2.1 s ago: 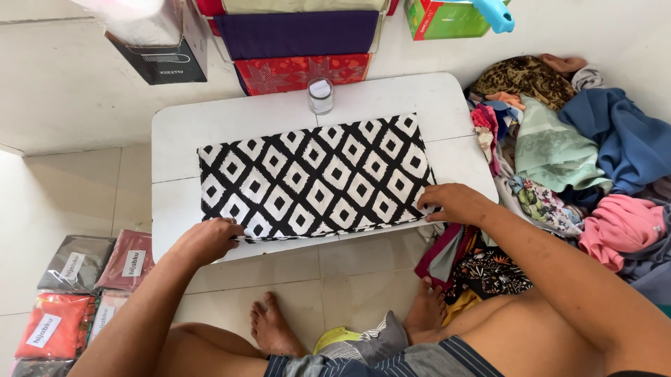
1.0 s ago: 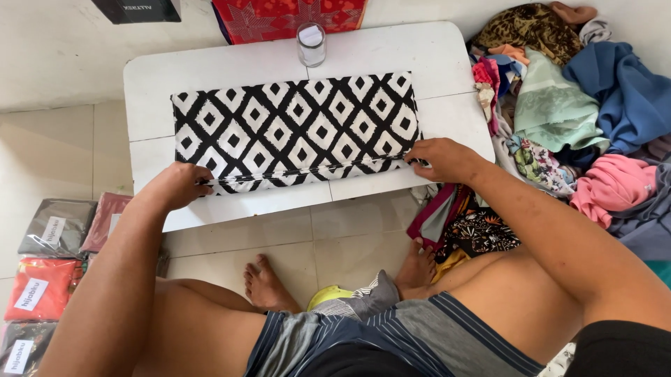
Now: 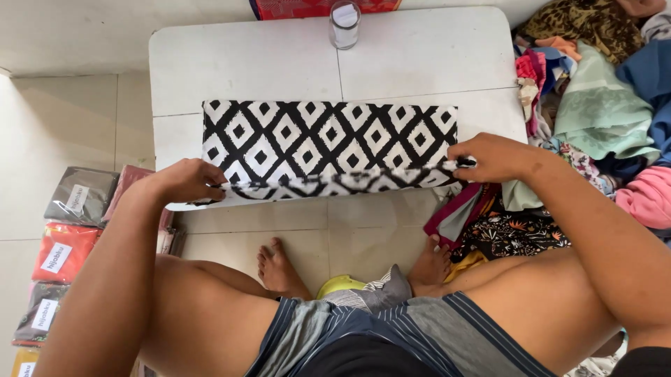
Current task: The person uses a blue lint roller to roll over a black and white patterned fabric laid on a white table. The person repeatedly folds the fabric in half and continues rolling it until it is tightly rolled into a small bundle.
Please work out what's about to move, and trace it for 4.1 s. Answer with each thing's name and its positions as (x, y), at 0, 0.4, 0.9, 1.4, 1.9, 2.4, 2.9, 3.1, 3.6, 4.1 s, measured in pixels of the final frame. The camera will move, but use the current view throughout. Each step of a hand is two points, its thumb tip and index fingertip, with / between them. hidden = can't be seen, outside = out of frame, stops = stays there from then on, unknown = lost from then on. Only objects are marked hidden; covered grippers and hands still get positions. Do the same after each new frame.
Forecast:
black and white patterned fabric: (331, 147) (333, 154) (334, 153) (328, 162) (323, 157) (322, 157) (321, 156) (322, 154) (318, 149) (313, 161)
left hand: (221, 199)/(221, 190) (219, 190)/(218, 184) (211, 170)/(212, 174) (211, 173)/(212, 177) (197, 152)/(200, 146) (188, 147)/(190, 144) (188, 146)/(187, 141) (189, 136)/(177, 123) (209, 188)/(215, 148) (261, 148)/(259, 123)
right hand: (459, 176)/(452, 169) (462, 172)/(464, 167) (458, 171)/(445, 160) (469, 160)/(461, 159) (448, 127)/(446, 127) (446, 126)/(447, 125) (442, 120)/(448, 117) (437, 118)/(456, 92) (421, 157)/(412, 127) outside

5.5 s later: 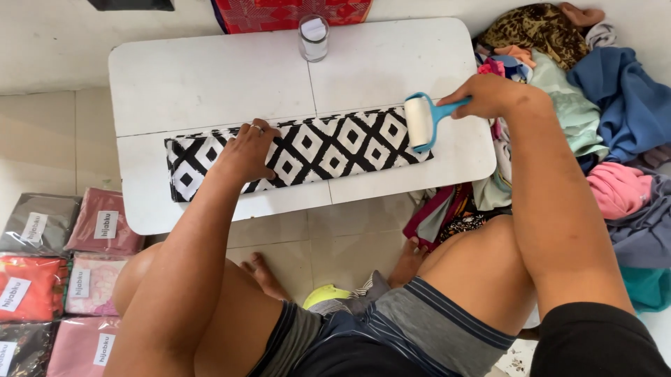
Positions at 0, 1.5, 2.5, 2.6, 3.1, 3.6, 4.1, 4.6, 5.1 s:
blue lint roller: (430, 117) (317, 154) (452, 128) (450, 120) (420, 131) (416, 101) (416, 94) (333, 136) (427, 120)
left hand: (270, 178)/(276, 137) (277, 176)/(275, 136) (277, 174)/(277, 137) (278, 172)/(278, 138) (277, 169)/(279, 146) (277, 172)/(278, 148) (274, 170)/(275, 145) (260, 169)/(261, 145) (248, 170)/(240, 150)
right hand: (450, 118)/(438, 107) (343, 152)/(329, 142) (475, 128)/(467, 116) (474, 123)/(468, 111) (435, 131)/(444, 129) (433, 109)/(441, 109) (435, 93)/(439, 88) (361, 133)/(348, 121) (456, 121)/(443, 109)

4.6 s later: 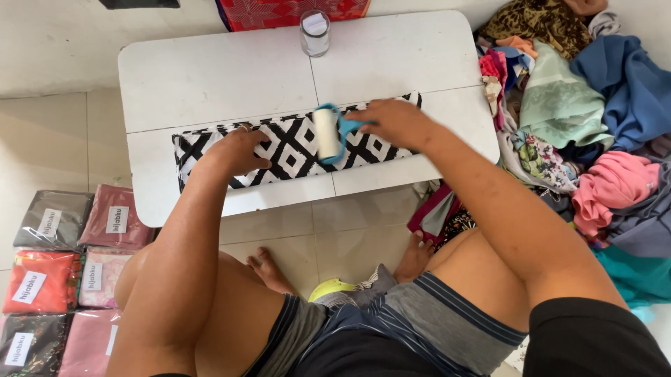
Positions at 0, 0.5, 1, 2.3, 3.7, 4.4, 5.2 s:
blue lint roller: (337, 131) (430, 114) (315, 140) (210, 132) (339, 144) (373, 146) (421, 127)
left hand: (265, 165)/(265, 142) (253, 167)/(245, 147) (196, 148)/(184, 133) (180, 151)/(176, 151) (167, 146)/(167, 142) (224, 177)/(220, 143) (227, 167)/(216, 140)
right hand: (364, 127)/(351, 115) (458, 114)/(446, 102) (333, 136)/(324, 124) (233, 130)/(221, 119) (365, 144)/(352, 134) (402, 144)/(388, 134) (436, 130)/(446, 126)

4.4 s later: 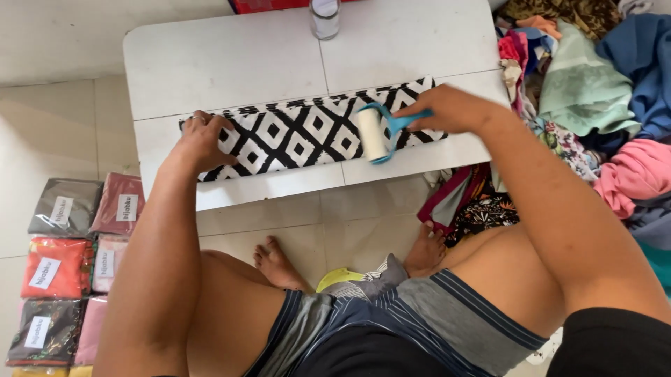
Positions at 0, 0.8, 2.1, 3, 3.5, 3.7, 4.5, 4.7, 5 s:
blue lint roller: (383, 130) (431, 110) (313, 133) (306, 120) (452, 95) (385, 120) (233, 163) (322, 138) (445, 110)
left hand: (232, 162)/(228, 127) (235, 151)/(223, 124) (208, 141)/(205, 135) (206, 148)/(206, 139) (194, 152)/(197, 138) (197, 151)/(197, 136) (189, 158)/(196, 131) (198, 168)/(195, 128) (185, 165)/(195, 127)
right hand: (413, 128)/(398, 117) (448, 113)/(460, 108) (317, 131)/(312, 121) (318, 120)/(306, 110) (477, 95)/(467, 84) (403, 121)/(390, 107) (249, 162)/(235, 147) (339, 135)/(327, 126) (469, 111)/(456, 98)

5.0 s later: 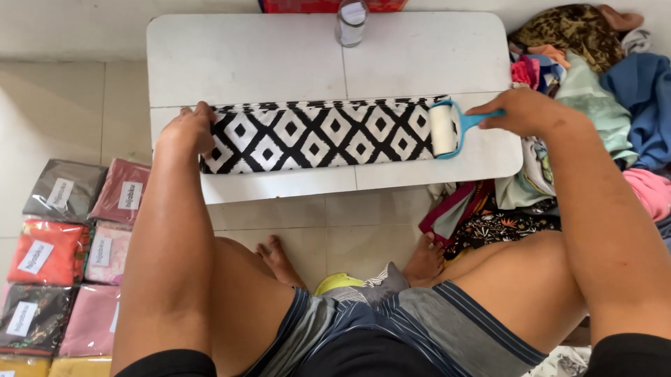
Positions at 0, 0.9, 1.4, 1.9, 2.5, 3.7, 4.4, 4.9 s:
black and white patterned fabric: (327, 135) (327, 135) (327, 135) (327, 135) (326, 139) (354, 116) (371, 115) (371, 115)
blue lint roller: (454, 126) (454, 87) outside outside outside outside outside outside
left hand: (198, 157)/(210, 120) (219, 136)/(216, 118) (216, 132)/(226, 99) (226, 131)/(230, 108) (216, 133)/(214, 122) (233, 127)/(247, 114) (286, 128)/(290, 114) (318, 126)/(330, 109)
right hand: (483, 128)/(471, 115) (463, 93)/(472, 91) outside outside (431, 115)/(431, 108) (450, 125)/(445, 103) (520, 13)/outside outside

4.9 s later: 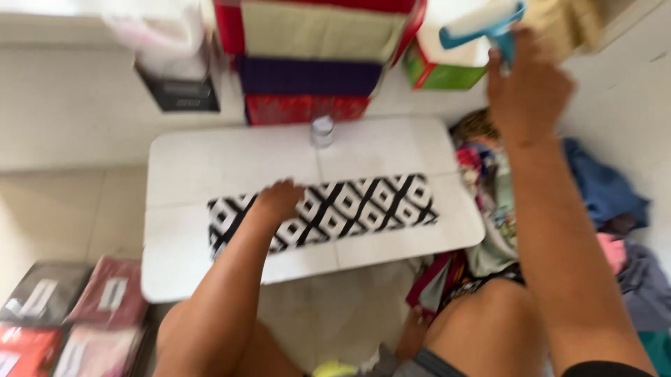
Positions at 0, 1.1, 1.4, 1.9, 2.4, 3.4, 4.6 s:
blue lint roller: (486, 27) (421, 178) (426, 179) (429, 179) (332, 207) (416, 192) (198, 232)
left hand: (291, 216)/(300, 200) (280, 236)/(291, 200) (278, 237)/(289, 200) (279, 235)/(290, 198) (282, 232)/(292, 197) (276, 224)/(280, 195) (200, 229)/(202, 223)
right hand: (495, 63)/(509, 31) (446, 182)/(433, 170) (450, 182)/(436, 170) (452, 184)/(441, 171) (355, 210)/(343, 199) (446, 196)/(434, 183) (244, 222)/(226, 212)

